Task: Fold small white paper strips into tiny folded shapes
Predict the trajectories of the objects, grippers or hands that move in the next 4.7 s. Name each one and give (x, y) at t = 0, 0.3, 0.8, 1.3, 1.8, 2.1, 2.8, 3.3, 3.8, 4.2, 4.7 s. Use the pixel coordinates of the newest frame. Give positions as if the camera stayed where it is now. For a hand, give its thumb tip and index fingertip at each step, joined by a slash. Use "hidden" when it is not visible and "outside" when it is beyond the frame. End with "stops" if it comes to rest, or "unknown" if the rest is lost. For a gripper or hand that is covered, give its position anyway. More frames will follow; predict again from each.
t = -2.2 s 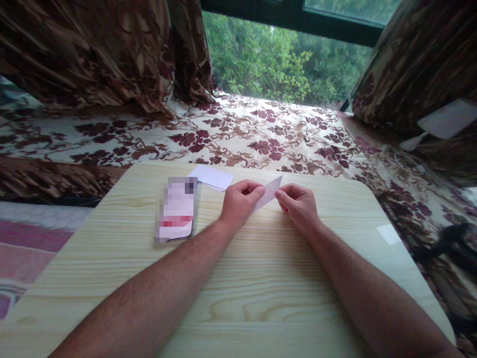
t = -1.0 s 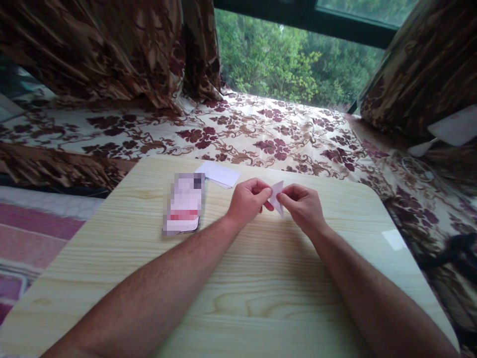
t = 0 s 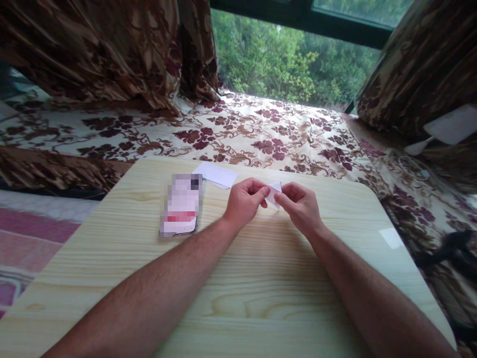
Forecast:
right hand: (276, 194)/(279, 198) (277, 195)/(279, 184) (277, 194)/(275, 190) (277, 195)/(275, 193) (280, 197)/(277, 197) (280, 200)/(275, 197) (278, 194)/(278, 193) stops

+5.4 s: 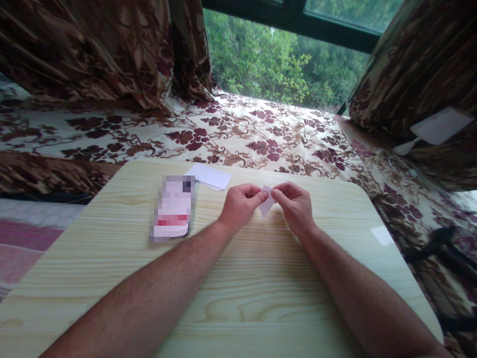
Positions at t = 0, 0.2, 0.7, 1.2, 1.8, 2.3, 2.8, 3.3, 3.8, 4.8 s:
small folded white paper: (266, 201) (266, 202) (267, 203) (267, 205) (267, 210) (267, 212) (269, 199) stops
left hand: (270, 193)/(266, 198) (270, 193)/(265, 198) (271, 194)/(266, 200) (274, 195)/(268, 201) (274, 200)/(269, 205) (275, 201)/(269, 207) (276, 202)/(270, 204) (274, 198)/(267, 205) (272, 195)/(262, 205) (273, 196)/(266, 205)

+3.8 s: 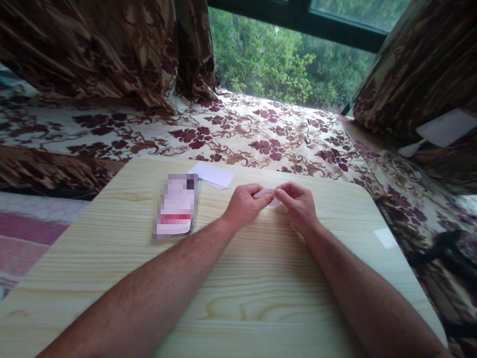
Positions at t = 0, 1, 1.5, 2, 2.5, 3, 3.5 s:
right hand: (275, 191)/(276, 195) (276, 195)/(273, 192) (277, 191)/(277, 197) (278, 191)/(280, 198) (276, 192)/(279, 199) (273, 193)/(277, 202) (270, 195)/(277, 204)

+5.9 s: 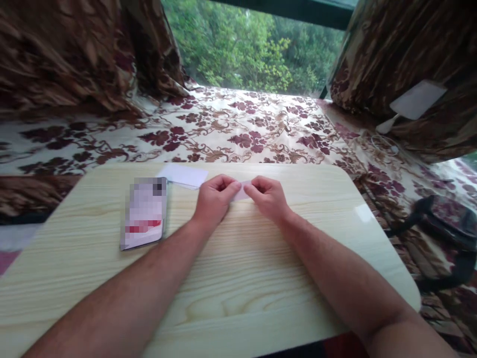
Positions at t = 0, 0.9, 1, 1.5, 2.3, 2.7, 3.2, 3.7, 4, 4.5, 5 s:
small folded white paper: (241, 192) (241, 199) (242, 199) (240, 195) (237, 187) (236, 184) (241, 187) (239, 186) (238, 184) (239, 189) (242, 181)
left hand: (239, 184)/(237, 188) (241, 189)/(239, 194) (241, 188)/(238, 194) (238, 185)/(237, 191) (234, 183)/(236, 185) (232, 181)/(229, 176) (236, 190)/(236, 175) (234, 186)/(232, 179) (237, 188)/(234, 181) (235, 183)/(235, 187) (235, 184)/(236, 188)
right hand: (245, 187)/(252, 196) (244, 190)/(249, 198) (244, 189)/(249, 198) (241, 192)/(249, 201) (242, 187)/(246, 192) (236, 197)/(242, 180) (251, 180)/(251, 179) (247, 185)/(252, 186) (245, 187)/(251, 184) (246, 188)/(251, 184) (251, 184)/(256, 176)

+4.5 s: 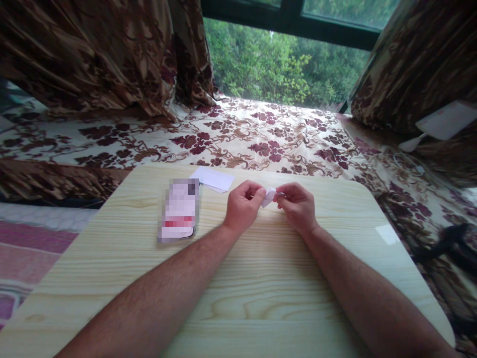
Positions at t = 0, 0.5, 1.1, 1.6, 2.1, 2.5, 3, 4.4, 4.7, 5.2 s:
right hand: (275, 195)/(279, 192) (281, 192)/(286, 185) (274, 197)/(273, 191) (273, 198)/(271, 192) (270, 201)/(266, 197) (269, 204)/(265, 203) (274, 201)/(273, 193) (276, 198)/(274, 198) (273, 197)/(274, 197) (272, 196)/(275, 197)

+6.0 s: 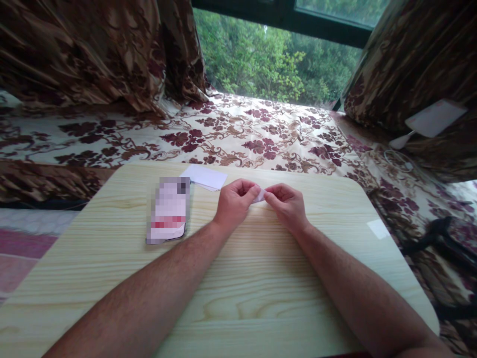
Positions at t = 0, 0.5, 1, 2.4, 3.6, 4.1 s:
left hand: (261, 188)/(258, 190) (264, 191)/(260, 194) (266, 193)/(259, 197) (261, 189)/(257, 192) (260, 188)/(256, 195) (260, 192)/(254, 200)

